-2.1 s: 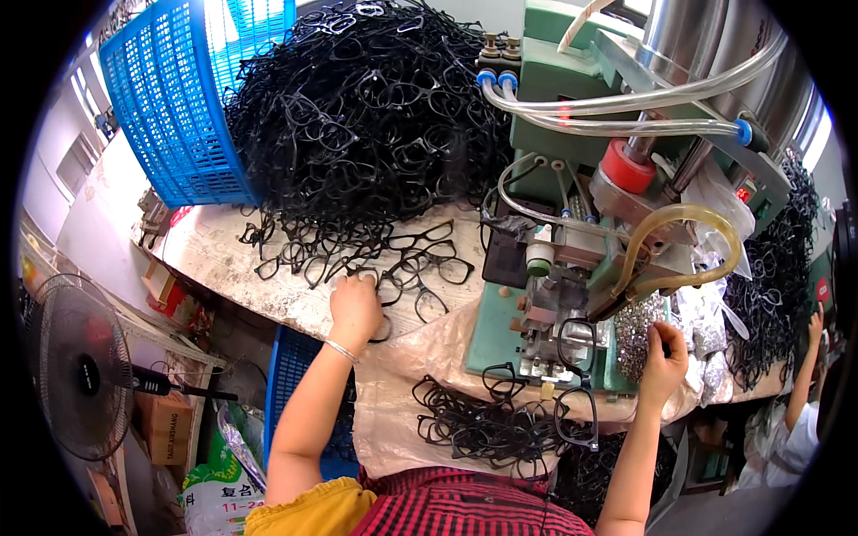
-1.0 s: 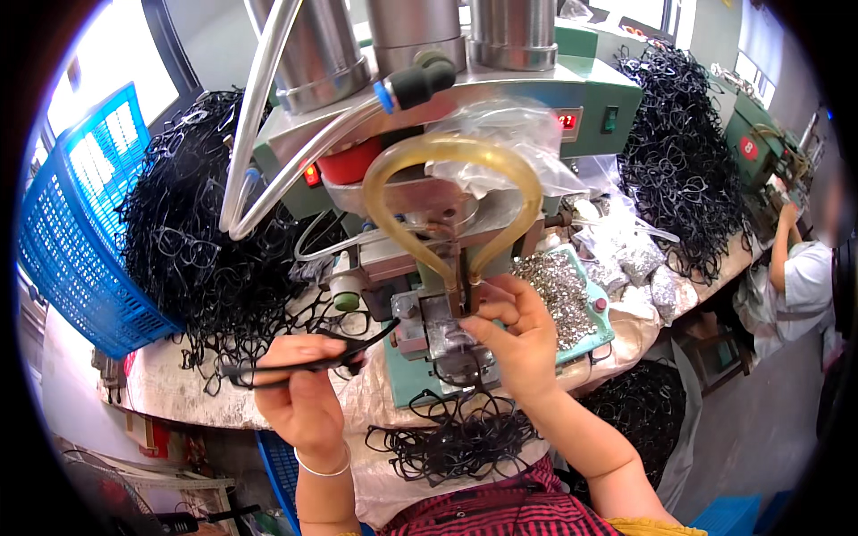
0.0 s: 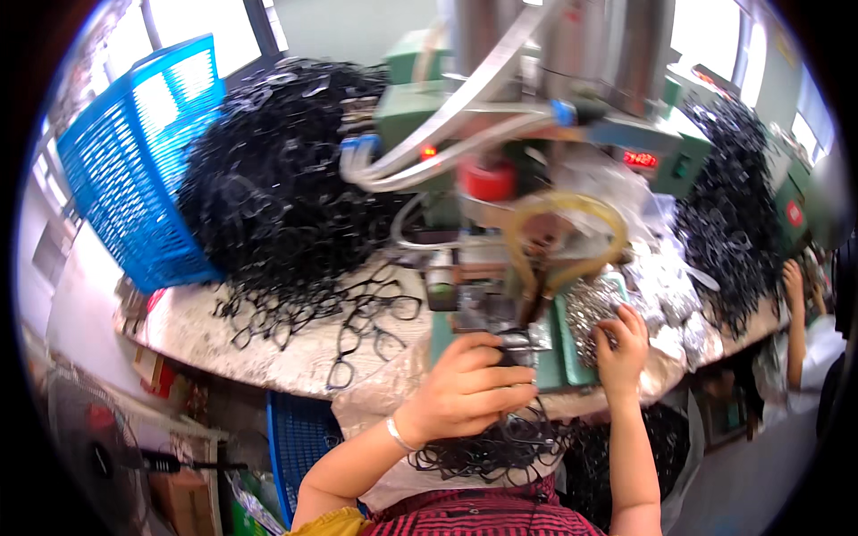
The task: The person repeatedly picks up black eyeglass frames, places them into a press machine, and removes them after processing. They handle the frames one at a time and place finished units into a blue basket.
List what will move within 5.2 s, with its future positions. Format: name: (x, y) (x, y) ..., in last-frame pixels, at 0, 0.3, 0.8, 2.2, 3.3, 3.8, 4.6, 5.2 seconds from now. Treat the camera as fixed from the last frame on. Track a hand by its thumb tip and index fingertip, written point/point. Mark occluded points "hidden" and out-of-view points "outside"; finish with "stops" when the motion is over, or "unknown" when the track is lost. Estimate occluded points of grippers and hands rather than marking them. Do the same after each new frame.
black eyeglass frame: (515, 368) (536, 388) (536, 388) hidden hidden hidden hidden hidden
black eyeglass frame: hidden hidden hidden (403, 275) (519, 390) (519, 390) (519, 390) hidden
black eyeglass frame: (375, 334) (375, 334) (375, 334) (375, 334) (375, 334) (375, 334) (358, 334) (502, 426)
left hand: (514, 402)/(531, 389) (442, 338)/(410, 313) (387, 298)/(400, 292) (431, 303)/(429, 282) (493, 416)/(496, 406) (636, 492)/(625, 482) (344, 312)/(350, 320) (482, 371)/(493, 377)
right hand: (602, 330)/(605, 325) (643, 328)/(639, 322) (611, 308)/(611, 303) (525, 324)/(547, 288) (616, 319)/(617, 314) (592, 296)/(594, 293) (538, 321)/(552, 299) (552, 339)/(556, 310)

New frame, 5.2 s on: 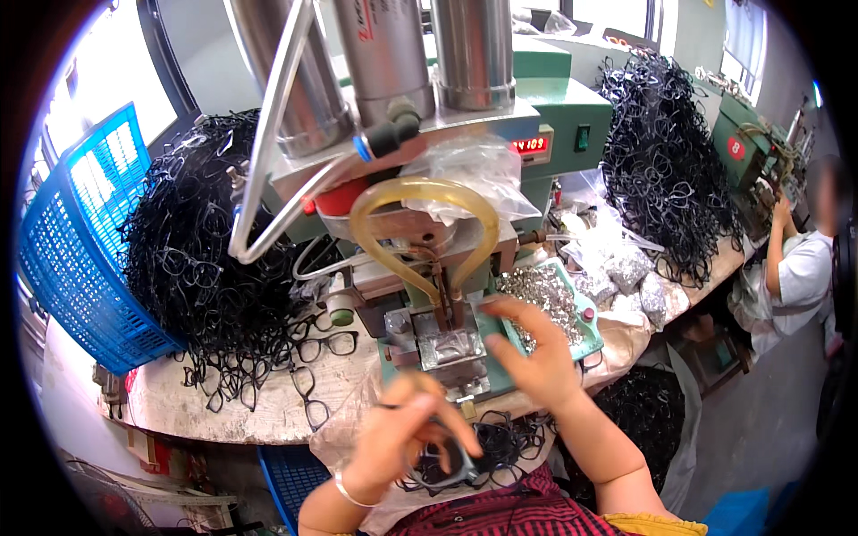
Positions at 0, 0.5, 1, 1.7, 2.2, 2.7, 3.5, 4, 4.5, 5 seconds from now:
black eyeglass frame: (440, 442) (463, 397) (460, 398) (460, 398) (460, 398) hidden hidden hidden hidden hidden
black eyeglass frame: (310, 398) (310, 398) (310, 398) (313, 379) (324, 377) (459, 379) (462, 400) (462, 400) (462, 400) hidden
black eyeglass frame: hidden hidden hidden hidden hidden hidden hidden (301, 345) (302, 363) (439, 387)
left hand: (417, 391)/(433, 393) (476, 373)/(492, 386) (359, 280)/(349, 267) (333, 386)/(318, 385) (324, 377)/(329, 362) (464, 411)/(475, 400) (389, 335)/(385, 331) (304, 345)/(312, 341) (300, 358)/(307, 361) (446, 403)/(450, 395)
right hand: (494, 342)/(491, 312) (528, 324)/(530, 318) (556, 292)/(555, 286) (515, 337)/(515, 328) (467, 333)/(480, 300) (556, 313)/(562, 303) (583, 318)/(580, 311) (542, 302)/(544, 292) (471, 332)/(484, 300) (503, 333)/(501, 314)

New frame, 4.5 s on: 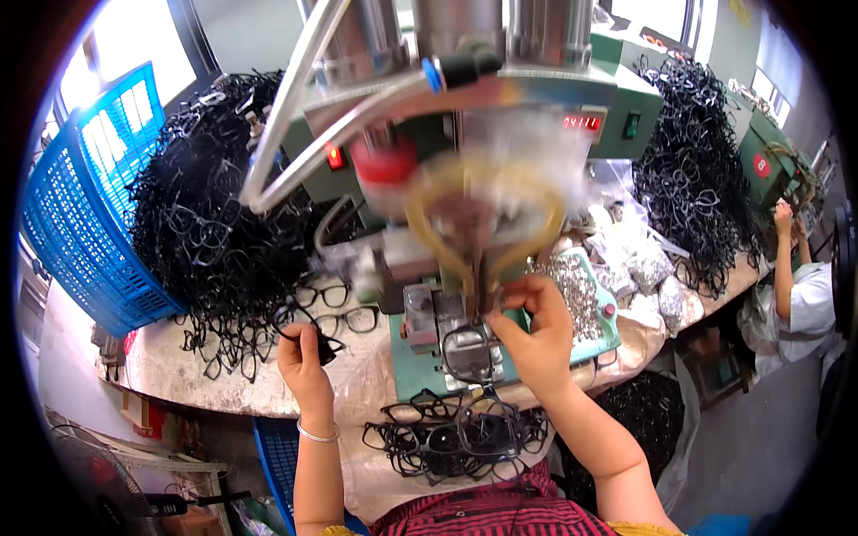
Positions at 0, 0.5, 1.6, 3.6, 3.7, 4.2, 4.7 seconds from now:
black eyeglass frame: (307, 335) (450, 371) (513, 373) hidden hidden hidden hidden
black eyeglass frame: (346, 322) (346, 322) (346, 322) (499, 378) stops
black eyeglass frame: (322, 296) (322, 296) (322, 296) (322, 296) (322, 296) (322, 296) (335, 283)
left hand: (306, 330)/(314, 334) (463, 391)/(468, 382) (369, 289)/(357, 268) (499, 362)/(514, 379) (486, 373)/(504, 388) (405, 292)/(362, 267) (346, 299)/(335, 291)
right hand: (492, 316)/(508, 284) (524, 321)/(524, 300) (564, 291)/(562, 283) (553, 308)/(558, 299) (558, 305)/(562, 300) (563, 288)/(564, 284) (572, 316)/(573, 308)

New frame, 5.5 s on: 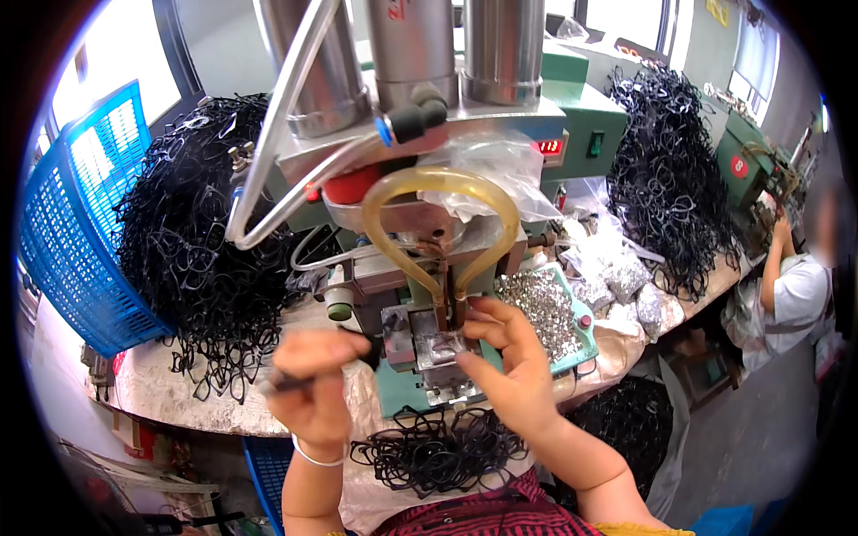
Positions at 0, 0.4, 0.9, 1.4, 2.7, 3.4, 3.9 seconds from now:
black eyeglass frame: (316, 367) (448, 379) (479, 393) (479, 393) hidden hidden hidden
black eyeglass frame: hidden hidden hidden (248, 376) (447, 378) (475, 394) (475, 394)
left hand: (342, 368)/(346, 361) (455, 417)/(466, 403) (370, 344)/(352, 320) (259, 344)/(254, 348) (455, 416)/(465, 404) (377, 342)/(362, 322) (324, 358)/(315, 358)
right hand: (460, 355)/(473, 307) (536, 327)/(540, 318) (567, 298)/(558, 287) (582, 333)/(582, 325) (539, 329)/(542, 321) (537, 320)/(543, 315) (550, 303)/(548, 296)

